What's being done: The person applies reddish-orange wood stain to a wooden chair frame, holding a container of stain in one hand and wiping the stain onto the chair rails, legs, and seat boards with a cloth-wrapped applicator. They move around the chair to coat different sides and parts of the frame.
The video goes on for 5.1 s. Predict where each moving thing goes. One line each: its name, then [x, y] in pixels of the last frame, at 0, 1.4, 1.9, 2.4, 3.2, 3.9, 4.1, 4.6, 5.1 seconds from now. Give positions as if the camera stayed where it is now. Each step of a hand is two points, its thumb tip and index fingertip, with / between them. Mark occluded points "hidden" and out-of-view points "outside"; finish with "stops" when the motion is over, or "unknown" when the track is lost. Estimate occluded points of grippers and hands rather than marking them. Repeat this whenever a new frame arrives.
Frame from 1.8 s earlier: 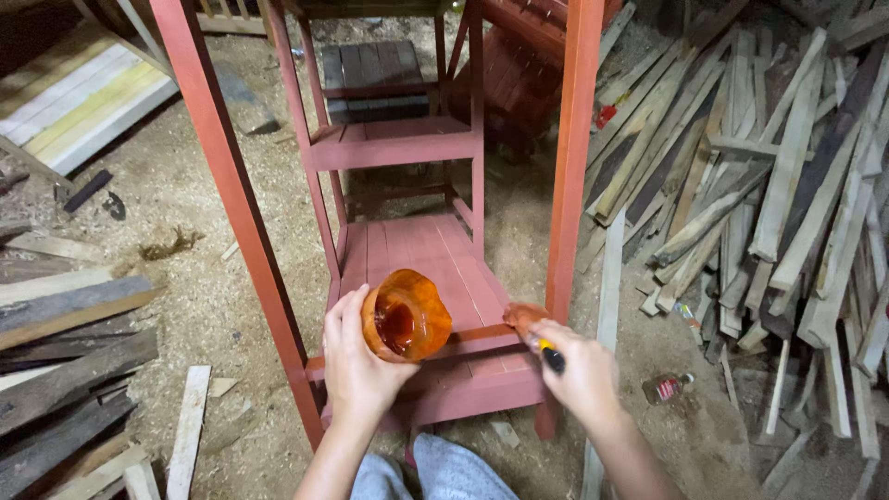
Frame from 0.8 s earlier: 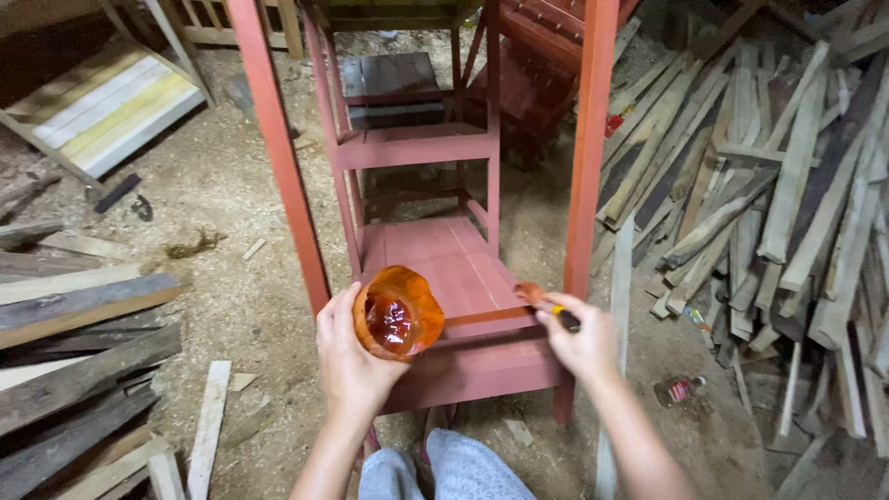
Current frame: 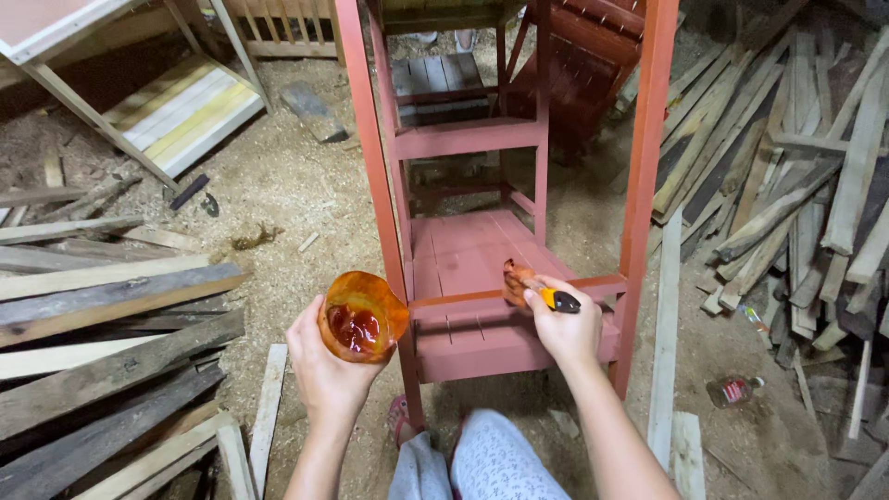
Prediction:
orange plastic stain cup: [363, 318] [405, 333] [375, 355] [355, 364] [369, 366] [377, 347] [397, 337] [418, 330] [438, 319]
paintbrush with yellow and black handle: [539, 292] [527, 316] [548, 320] [516, 332] [476, 327] [460, 327] [533, 322] [543, 332] [634, 320]
left hand: [390, 346]/[318, 296] [421, 363]/[361, 316] [404, 384]/[330, 343] [388, 391]/[310, 357] [401, 393]/[326, 353] [415, 374]/[334, 334] [432, 370]/[360, 321] [451, 365]/[381, 312] [469, 353]/[405, 298]
right hand: [533, 295]/[545, 281] [542, 317]/[535, 300] [548, 322]/[558, 307] [510, 338]/[517, 316] [467, 335]/[472, 312] [453, 337]/[460, 316] [516, 327]/[523, 310] [545, 337]/[539, 325] [622, 322]/[636, 308]

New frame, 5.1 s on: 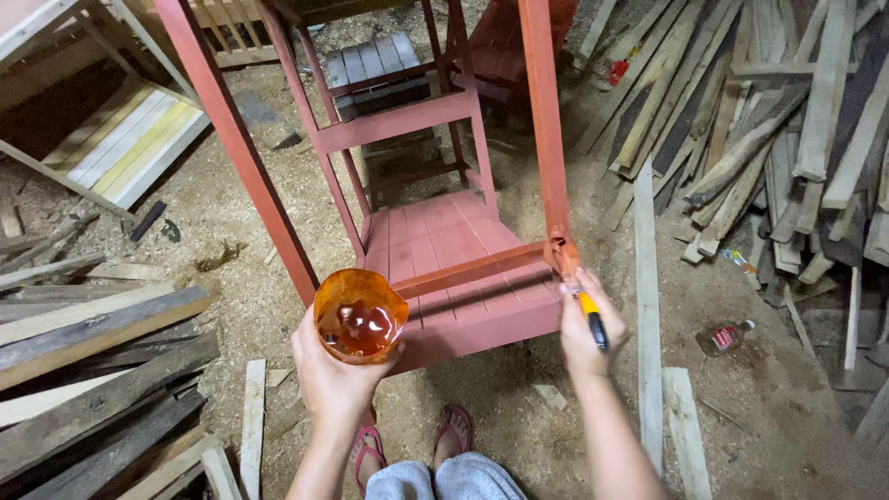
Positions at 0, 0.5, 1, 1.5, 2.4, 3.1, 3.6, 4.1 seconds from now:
orange plastic stain cup: [360, 317] [380, 308] [374, 307] [348, 312] [265, 341] [281, 333] [263, 330] [266, 322]
paintbrush with yellow and black handle: [576, 286] [565, 292] [567, 305] [551, 301] [518, 309] [431, 298] [316, 319] [318, 306]
left hand: [400, 347]/[320, 300] [416, 340]/[343, 291] [412, 339]/[338, 291] [388, 342]/[309, 295] [310, 369]/[223, 328] [310, 362]/[227, 308] [283, 355]/[208, 297] [284, 345]/[221, 289]
right hand: [565, 290]/[578, 273] [561, 296]/[566, 280] [553, 304]/[559, 285] [542, 305]/[550, 289] [507, 305]/[521, 289] [417, 306]/[427, 278] [303, 343]/[301, 305] [293, 332]/[285, 299]

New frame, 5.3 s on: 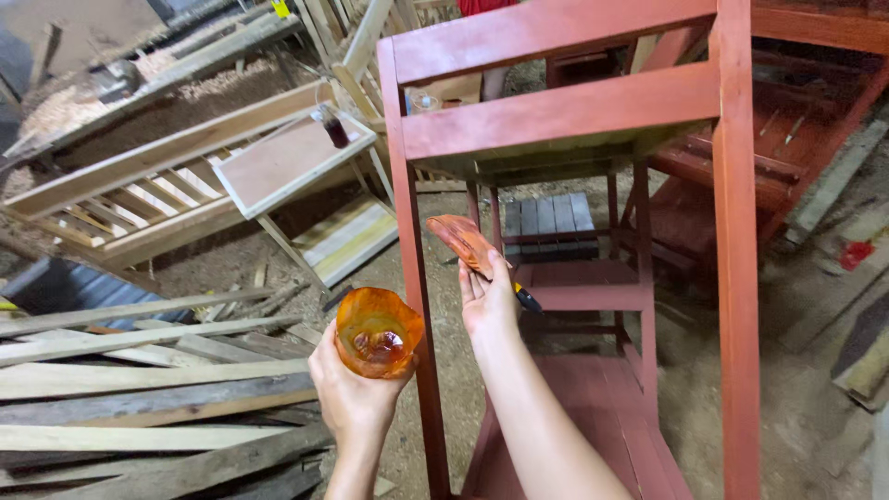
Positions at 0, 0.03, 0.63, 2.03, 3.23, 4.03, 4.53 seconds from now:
orange plastic stain cup: [378, 333] [377, 329] [369, 280] [358, 286] [353, 352] [359, 396] [367, 421]
paintbrush with yellow and black handle: [483, 261] [480, 258] [467, 218] [466, 247] [473, 295] [487, 403] [491, 370]
left hand: [415, 363]/[339, 320] [415, 359]/[339, 315] [407, 313]/[325, 271] [398, 317]/[317, 278] [396, 381]/[319, 339] [402, 429]/[331, 382] [407, 456]/[340, 402]
right hand: [496, 243]/[485, 244] [494, 239]/[482, 241] [476, 195]/[473, 203] [469, 226]/[467, 229] [475, 283]/[479, 280] [485, 382]/[491, 381] [487, 358]/[494, 351]

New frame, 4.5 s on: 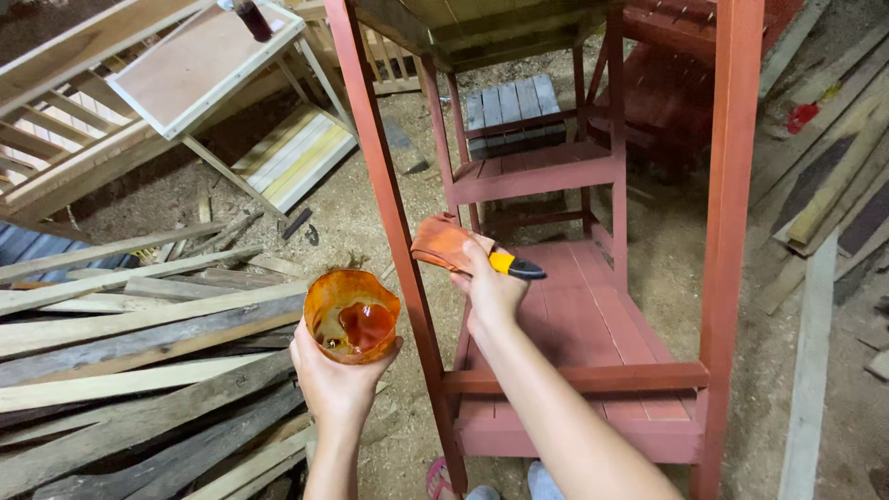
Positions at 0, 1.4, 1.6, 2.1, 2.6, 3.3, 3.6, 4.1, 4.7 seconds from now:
orange plastic stain cup: [351, 317] [351, 337] [348, 334] [348, 340] [348, 310] [339, 256] [331, 260] [343, 294] [348, 355]
paintbrush with yellow and black handle: [474, 251] [485, 360] [480, 347] [483, 349] [460, 211] [437, 67] [423, 87] [464, 266] [480, 348]
left hand: [399, 343]/[319, 302] [396, 364]/[323, 327] [394, 362]/[318, 324] [394, 367]/[319, 332] [395, 335]/[312, 299] [387, 283]/[302, 240] [382, 283]/[301, 245] [389, 319]/[319, 278] [390, 388]/[319, 333]
right hand: [468, 239]/[474, 232] [465, 343]/[468, 340] [462, 333]/[468, 326] [465, 334]/[471, 330] [443, 189]/[446, 191] [445, 35]/[442, 49] [422, 57]/[422, 63] [459, 249]/[459, 244] [458, 329]/[470, 329]

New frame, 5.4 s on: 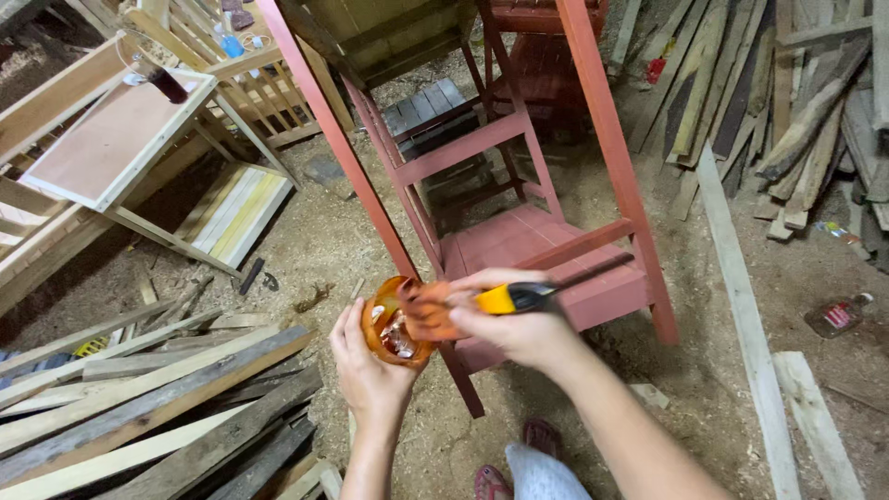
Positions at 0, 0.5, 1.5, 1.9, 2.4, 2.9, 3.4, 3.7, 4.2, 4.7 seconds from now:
orange plastic stain cup: [397, 322] [410, 334] [376, 367] [378, 370] [385, 366] [387, 366] [399, 360] [404, 360] [411, 358] [412, 353]
paintbrush with yellow and black handle: [475, 304] [463, 327] [490, 327] [490, 334] [488, 336] [480, 330] [484, 335] [499, 330] [598, 285] [571, 316]
left hand: [427, 343]/[356, 299] [427, 354]/[375, 310] [405, 390]/[332, 359] [407, 394]/[334, 362] [412, 390]/[341, 357] [415, 389]/[341, 359] [425, 386]/[354, 353] [433, 382]/[360, 353] [439, 379]/[368, 351] [441, 374]/[367, 347]
right hand: [458, 314]/[456, 293] [445, 346]/[435, 318] [484, 307]/[490, 310] [485, 314]/[490, 319] [472, 316]/[479, 317] [461, 319]/[472, 315] [470, 325]/[473, 317] [489, 329]/[487, 322] [581, 291]/[591, 275] [574, 327]/[561, 305]

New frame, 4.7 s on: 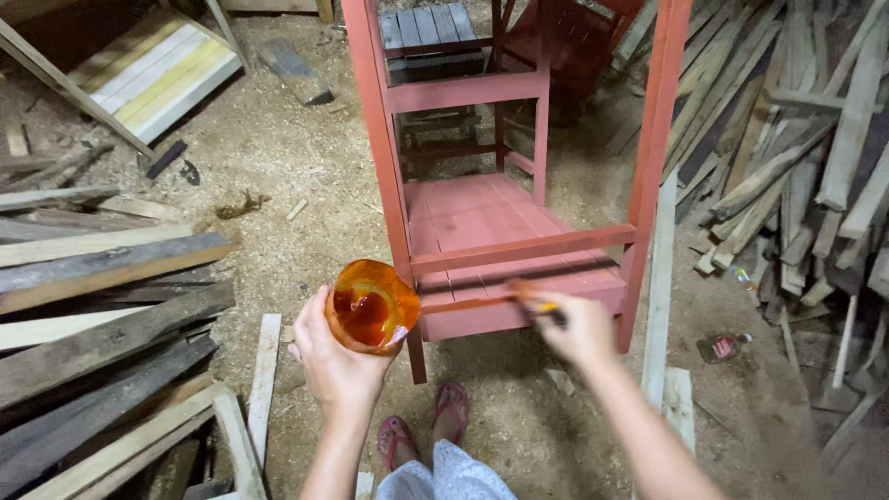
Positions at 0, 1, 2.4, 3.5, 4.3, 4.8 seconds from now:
orange plastic stain cup: [372, 307] [377, 306] [501, 290] [543, 282] [500, 280] [492, 276]
paintbrush with yellow and black handle: [539, 304] [462, 318] [547, 317] [618, 298] [626, 281] [621, 276]
left hand: [399, 335]/[323, 288] [404, 337]/[328, 292] [506, 322]/[463, 257] [538, 313]/[531, 241] [502, 317]/[466, 250] [495, 313]/[456, 247]
right hand: [538, 315]/[532, 291] [475, 338]/[454, 312] [552, 324]/[544, 299] [587, 307]/[586, 280] [614, 290]/[616, 273] [610, 285]/[610, 270]

